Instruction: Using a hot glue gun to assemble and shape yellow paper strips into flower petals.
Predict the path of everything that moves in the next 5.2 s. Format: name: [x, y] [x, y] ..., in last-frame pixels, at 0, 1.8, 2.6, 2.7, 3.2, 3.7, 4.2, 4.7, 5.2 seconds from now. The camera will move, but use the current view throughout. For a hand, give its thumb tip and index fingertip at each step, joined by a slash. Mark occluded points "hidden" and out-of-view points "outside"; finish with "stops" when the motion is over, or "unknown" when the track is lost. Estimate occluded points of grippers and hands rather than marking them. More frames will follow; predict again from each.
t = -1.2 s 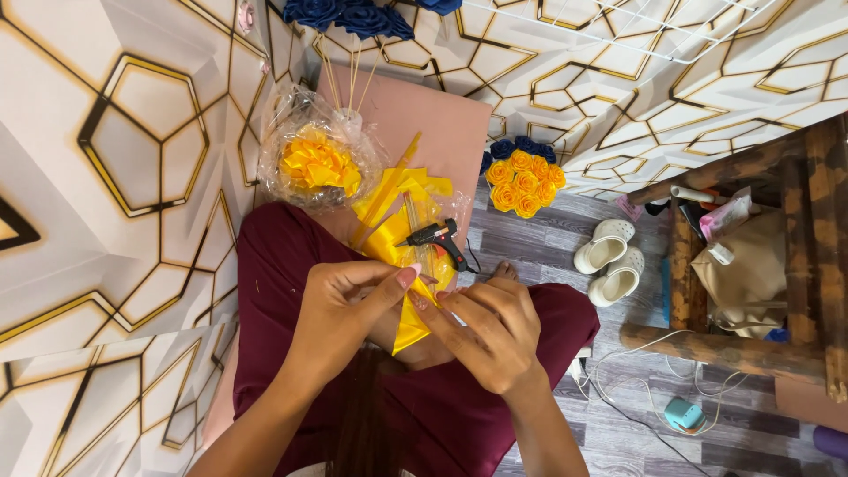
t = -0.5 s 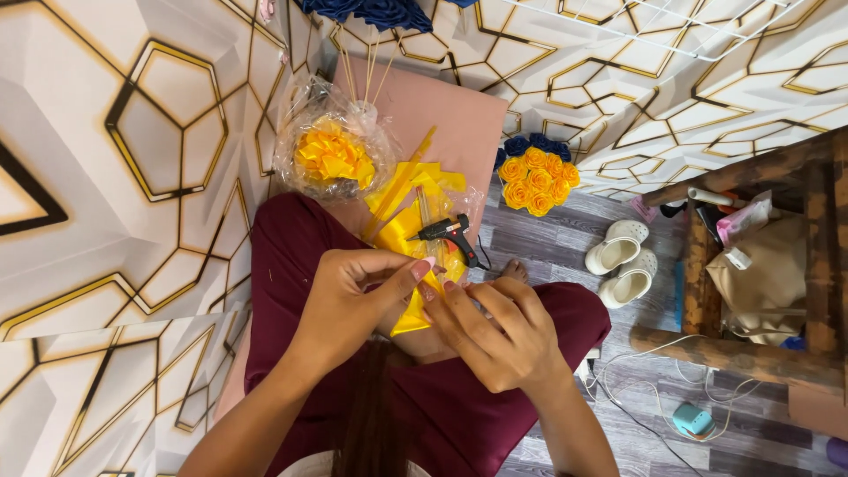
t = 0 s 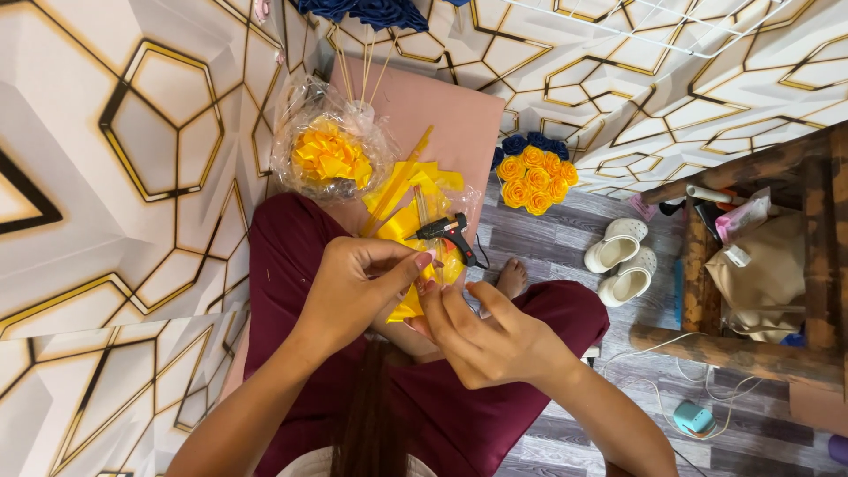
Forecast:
black hot glue gun: [445, 228] [445, 228] [445, 228] [445, 228] [445, 228] [442, 228] [469, 222] [488, 230] [491, 232]
folded yellow ribbon petal: [409, 299] [386, 248] [405, 234] [412, 234] [393, 238] [387, 232] [378, 218] [389, 219] [393, 225]
left hand: [431, 260]/[434, 272] [371, 203]/[381, 205] [366, 211]/[391, 221] [368, 222]/[398, 235] [389, 247]/[400, 258] [391, 246]/[398, 249] [383, 234]/[392, 230] [391, 233]/[400, 234] [396, 241]/[409, 239]
right hand: [409, 324]/[423, 289] outside [413, 258]/[411, 254] [423, 258]/[418, 255] [466, 232]/[457, 233] [437, 245]/[461, 233] [465, 242]/[476, 237] [481, 248]/[512, 233] [489, 246]/[521, 231]

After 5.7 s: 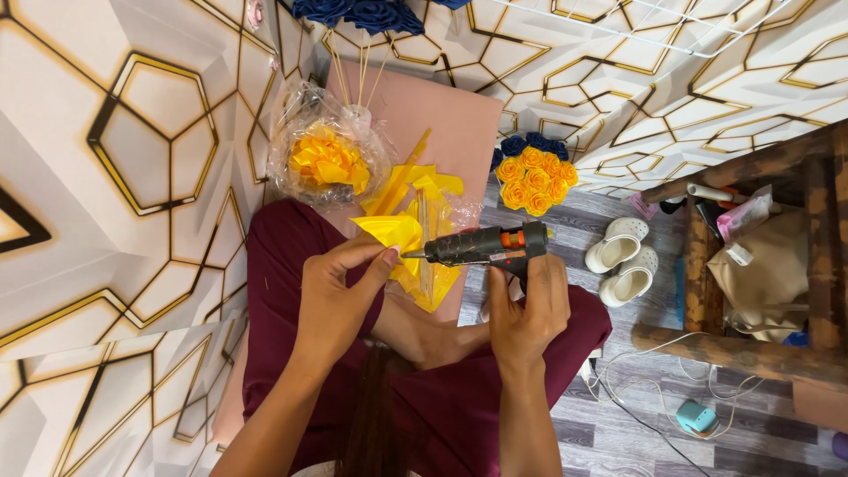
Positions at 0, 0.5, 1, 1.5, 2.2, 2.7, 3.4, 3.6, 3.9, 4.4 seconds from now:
black hot glue gun: [494, 246] [495, 252] [498, 271] [494, 249] [482, 255] [514, 208] [437, 238] stops
folded yellow ribbon petal: [395, 236] [396, 238] [397, 239] [399, 243] [391, 242] [387, 247] [382, 230] [399, 238] [402, 244] [410, 247]
left hand: [397, 252]/[408, 250] [397, 254]/[410, 252] [398, 256]/[411, 256] [398, 263]/[411, 269] [396, 265]/[404, 273] [383, 265]/[391, 266] [380, 248]/[390, 246] [395, 258]/[405, 254] [399, 260]/[414, 257] [414, 283]/[428, 266]
right hand: [494, 259]/[529, 240] [497, 259]/[529, 244] [506, 256]/[535, 258] [500, 253]/[537, 240] [493, 251]/[523, 244] [501, 218]/[537, 213] [456, 240]/[477, 217] [437, 274]/[436, 267] [433, 274]/[428, 282] [434, 281]/[434, 280]

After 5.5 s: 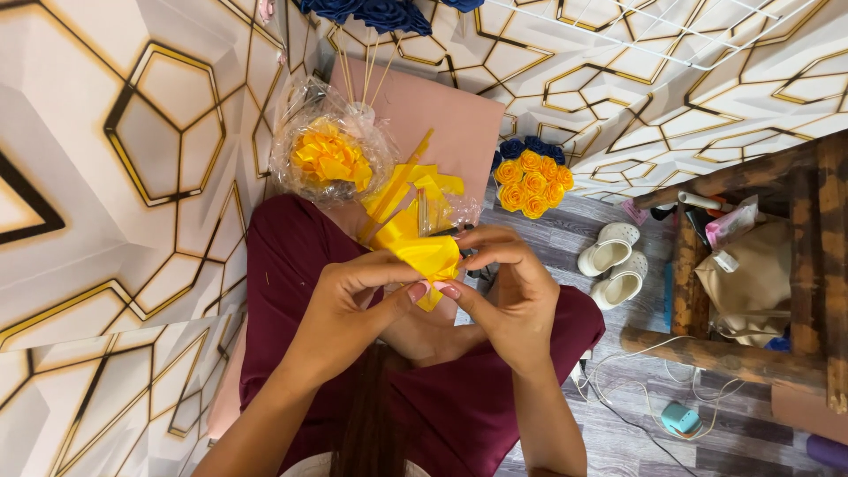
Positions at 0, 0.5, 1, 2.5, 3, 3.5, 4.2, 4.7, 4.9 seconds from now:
folded yellow ribbon petal: [429, 256] [429, 263] [434, 258] [427, 283] [428, 293] [429, 304] [434, 307] [433, 299] [431, 298]
left hand: [430, 291]/[447, 272] [435, 291]/[439, 276] [431, 284]/[441, 286] [419, 267]/[430, 258] [423, 272]/[433, 263] [425, 277]/[436, 271] [420, 280]/[437, 276] [423, 290]/[437, 276] [424, 289]/[438, 271]
right hand: [440, 284]/[470, 266] [438, 282]/[469, 269] [447, 261]/[436, 250] [434, 268]/[436, 251] [432, 272]/[433, 256] [442, 281]/[439, 278] [452, 280]/[445, 278] [456, 283]/[448, 272] [437, 275]/[441, 262]

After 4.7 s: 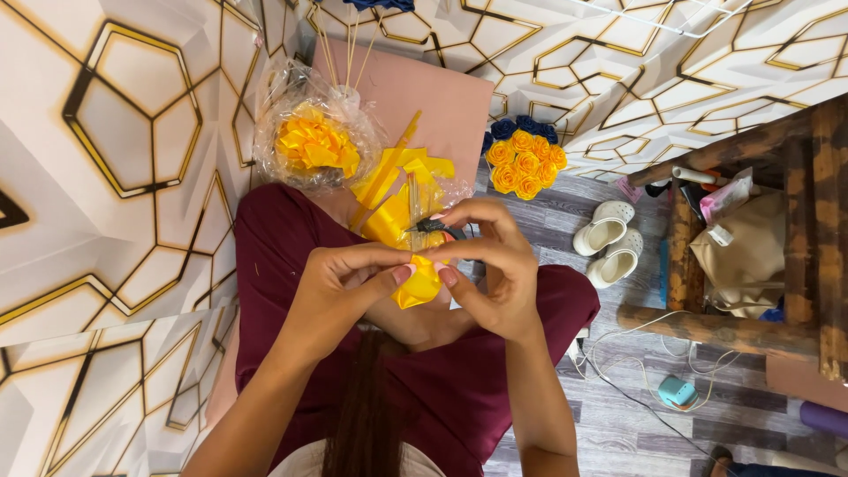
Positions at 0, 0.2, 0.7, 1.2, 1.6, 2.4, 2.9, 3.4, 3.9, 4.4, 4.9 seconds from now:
folded yellow ribbon petal: [417, 282] [416, 281] [419, 283] [422, 278] [419, 277] [412, 257] [413, 276] [415, 271] [393, 248] [408, 248] [420, 244]
left hand: [408, 273]/[422, 259] [409, 272]/[422, 254] [413, 275]/[421, 258] [413, 272]/[422, 256] [408, 272]/[418, 256] [391, 254]/[396, 241] [397, 265]/[406, 255] [399, 267]/[404, 256] [379, 241]/[380, 228] [391, 249]/[389, 235] [400, 268]/[399, 237]
right hand: [440, 264]/[431, 253] [421, 258]/[425, 244] [427, 256]/[434, 247] [429, 253]/[433, 243] [424, 254]/[426, 243] [429, 294]/[432, 255] [427, 311]/[415, 266] [496, 281]/[496, 281] [454, 269]/[470, 263] [404, 280]/[412, 277] [419, 267]/[431, 264]

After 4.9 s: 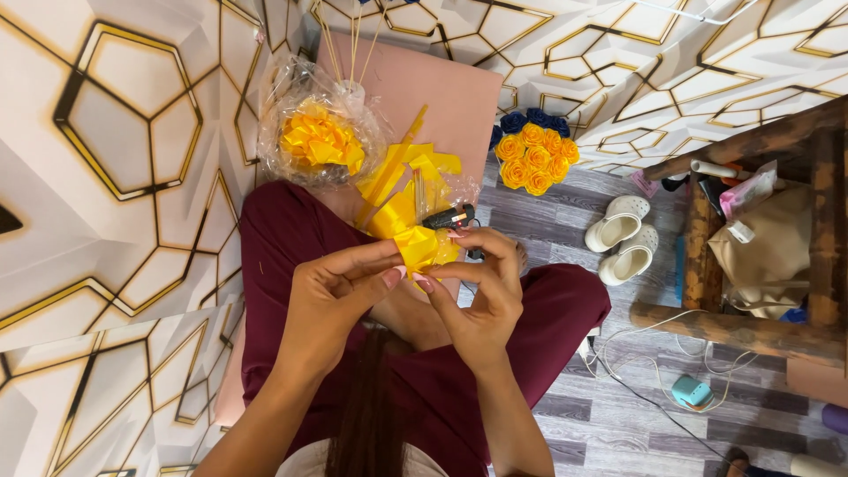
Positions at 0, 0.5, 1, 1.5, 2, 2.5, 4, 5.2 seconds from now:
folded yellow ribbon petal: [421, 249] [414, 253] [420, 261] [422, 263] [424, 268] [405, 257] hidden hidden
left hand: [401, 274]/[401, 242] [406, 275]/[382, 212] [406, 279]/[382, 209] [420, 289]/[415, 282] [414, 291]/[410, 290] [391, 272]/[390, 266] [336, 140]/[331, 113] [283, 247]/[264, 216]
right hand: [420, 273]/[432, 271] [420, 279]/[442, 265] [430, 267]/[434, 262] [445, 277]/[432, 260] [408, 267]/[409, 263] [414, 260]/[411, 243] [542, 349]/[574, 333] [525, 363]/[566, 357]

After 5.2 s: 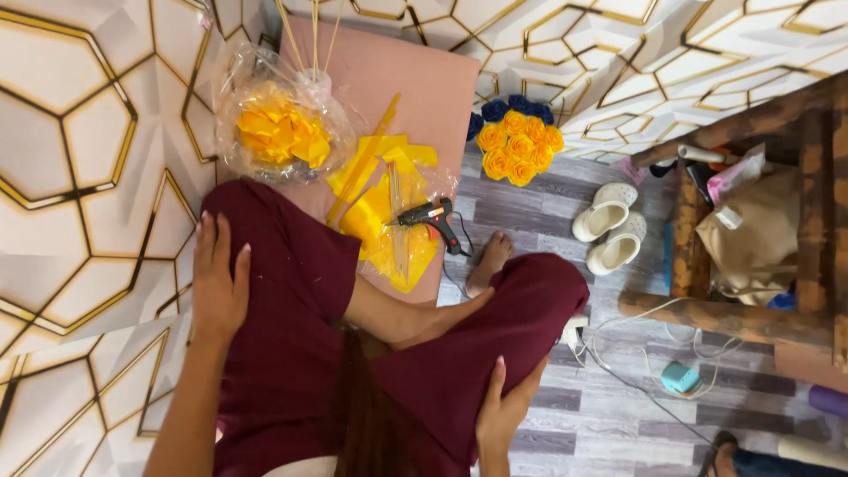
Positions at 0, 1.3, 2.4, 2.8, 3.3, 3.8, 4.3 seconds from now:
black hot glue gun: [428, 215] [428, 215] [426, 214] [444, 208] [446, 209] [492, 212] [501, 239]
yellow ribbon strip: hidden [404, 191] [299, 221] [289, 216] [295, 220] [302, 220] [326, 250]
left hand: [244, 250]/[222, 216] [411, 248]/[404, 213] [308, 221]/[332, 242] [296, 220]/[319, 229] [305, 225]/[327, 233] [313, 226]/[331, 230] [340, 257]/[354, 264]
right hand: [504, 363]/[548, 355] [433, 184]/[432, 191] [423, 233]/[450, 219] [440, 225]/[466, 214] [437, 224]/[447, 224] [482, 229]/[486, 236] [486, 255]/[534, 245]

